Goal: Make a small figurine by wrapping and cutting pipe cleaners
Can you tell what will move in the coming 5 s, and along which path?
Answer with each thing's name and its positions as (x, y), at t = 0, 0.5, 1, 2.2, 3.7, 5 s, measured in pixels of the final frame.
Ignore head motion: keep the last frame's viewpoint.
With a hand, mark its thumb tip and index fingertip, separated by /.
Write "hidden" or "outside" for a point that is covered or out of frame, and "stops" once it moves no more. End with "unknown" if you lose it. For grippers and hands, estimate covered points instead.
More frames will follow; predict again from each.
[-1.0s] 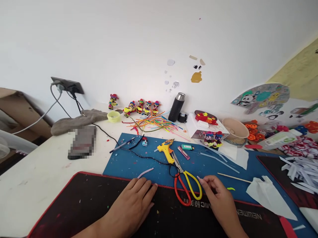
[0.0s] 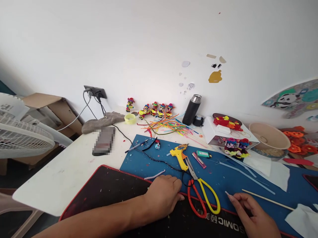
short pale pink pipe cleaner: (227, 194) (217, 174) (212, 163) (183, 152) (170, 152) (171, 153)
black desk mat with red edge: (171, 223) (172, 206) (176, 192) (175, 199) stops
left hand: (182, 198)/(177, 194) (177, 179)/(174, 179) (178, 167)/(174, 168) (171, 145)/(171, 145) (169, 150)/(166, 154) (173, 154)/(169, 159)
right hand: (228, 196)/(231, 200) (218, 175)/(221, 180) (213, 164)/(216, 168) (184, 150)/(187, 157) (172, 150)/(171, 152) (172, 153)/(169, 152)

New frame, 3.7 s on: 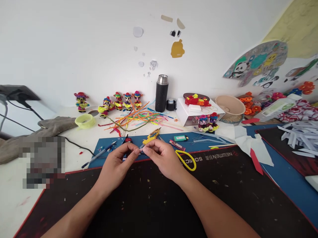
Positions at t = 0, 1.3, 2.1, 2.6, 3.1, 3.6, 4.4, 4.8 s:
short pale pink pipe cleaner: (141, 150) (141, 153) (141, 148) (143, 150) (143, 151) (144, 150) (142, 150) (147, 145)
left hand: (139, 149)/(138, 155) (142, 155)/(140, 160) (139, 150)/(138, 156) (142, 153)/(139, 160) (142, 150)/(141, 160) (144, 153)/(142, 157) (142, 154)/(140, 159) (124, 140)/(123, 142)

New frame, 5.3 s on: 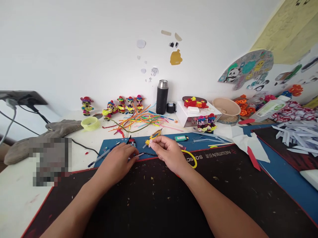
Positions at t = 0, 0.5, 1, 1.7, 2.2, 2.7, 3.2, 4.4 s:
short pale pink pipe cleaner: (151, 142) (149, 145) (148, 145) (148, 147) (147, 148) stops
longer pale pink pipe cleaner: (135, 157) (135, 149) (136, 141) (138, 159) (135, 148) (138, 153) (142, 160) (146, 159)
left hand: (138, 156)/(138, 158) (137, 155)/(137, 159) (136, 143)/(133, 147) (143, 145)/(142, 146) (133, 139)/(130, 142) (138, 143)/(135, 145) (146, 149)/(142, 151) (149, 152)/(147, 148)
right hand: (149, 143)/(152, 146) (147, 145)/(149, 147) (146, 146)/(149, 148) (145, 148)/(148, 149) (145, 148)/(148, 151) stops

